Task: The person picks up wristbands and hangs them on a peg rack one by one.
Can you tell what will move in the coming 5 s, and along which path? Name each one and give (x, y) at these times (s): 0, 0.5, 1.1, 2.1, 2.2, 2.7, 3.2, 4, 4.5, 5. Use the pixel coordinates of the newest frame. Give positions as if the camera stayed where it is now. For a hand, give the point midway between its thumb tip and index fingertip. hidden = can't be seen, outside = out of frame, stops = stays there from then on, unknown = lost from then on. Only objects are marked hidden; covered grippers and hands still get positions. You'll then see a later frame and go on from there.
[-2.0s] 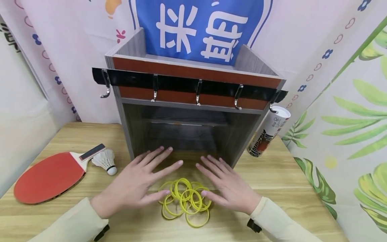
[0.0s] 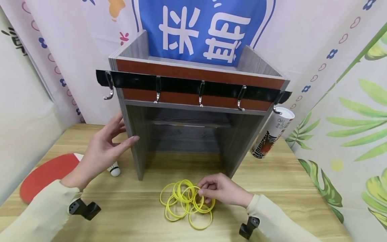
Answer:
yellow wristband: (190, 196) (170, 179) (120, 143) (109, 113) stops
left hand: (129, 123) (128, 124) (127, 128) (128, 128) (127, 128) (128, 128) (130, 131) (129, 127) stops
right hand: (194, 191) (175, 172) (134, 140) (122, 121) (122, 123) (130, 127) (164, 152) (198, 187) (200, 191) (203, 192)

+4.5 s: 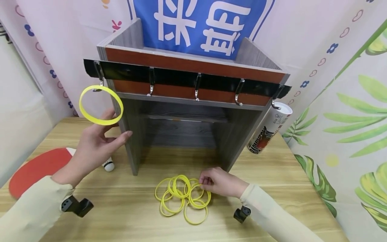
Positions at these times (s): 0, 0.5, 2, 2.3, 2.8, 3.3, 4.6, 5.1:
yellow wristband: (200, 196) (201, 196) (165, 158) (154, 140) (151, 112) (148, 109) stops
right hand: (196, 187) (198, 188) (171, 150) (164, 133) (164, 113) (158, 114) (187, 169) (199, 187)

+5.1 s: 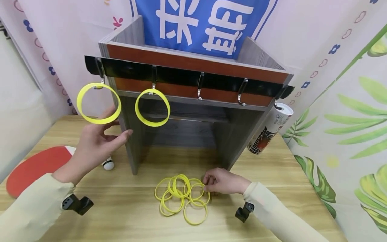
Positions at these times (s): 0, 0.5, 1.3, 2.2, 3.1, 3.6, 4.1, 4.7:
yellow wristband: (200, 195) (200, 194) (199, 165) (201, 115) (197, 113) (195, 110) stops
right hand: (199, 187) (200, 187) (203, 158) (210, 120) (203, 123) (196, 132) (180, 166) (177, 176)

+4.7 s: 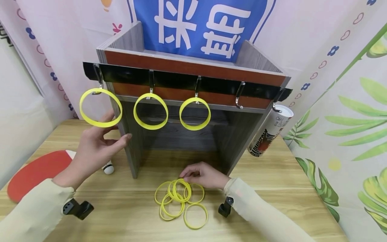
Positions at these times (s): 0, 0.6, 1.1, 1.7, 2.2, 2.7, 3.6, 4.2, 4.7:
yellow wristband: (182, 190) (184, 190) (185, 189) (191, 180) (210, 157) (235, 127) (234, 119) stops
right hand: (177, 179) (178, 179) (182, 177) (193, 168) (218, 148) (245, 126) (240, 124) (236, 128) (205, 151)

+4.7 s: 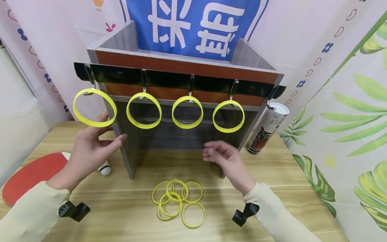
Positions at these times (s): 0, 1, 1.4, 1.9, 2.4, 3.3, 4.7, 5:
yellow wristband: (177, 190) (177, 190) (177, 190) (178, 188) (181, 184) (216, 182) (264, 118) (261, 120)
right hand: (201, 150) (174, 178) (172, 181) (173, 177) (181, 174) (219, 170) (272, 116) (266, 121)

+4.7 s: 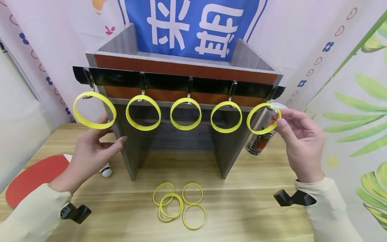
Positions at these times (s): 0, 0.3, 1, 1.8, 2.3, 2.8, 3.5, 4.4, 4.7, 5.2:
yellow wristband: (195, 217) (195, 217) (195, 217) (195, 217) (195, 217) (194, 218) (193, 217) (183, 204) (167, 196) (116, 162)
right hand: (272, 117) (266, 122) (261, 126) (230, 164) (197, 206) (195, 209) (194, 207) (188, 194) (173, 183) (133, 153)

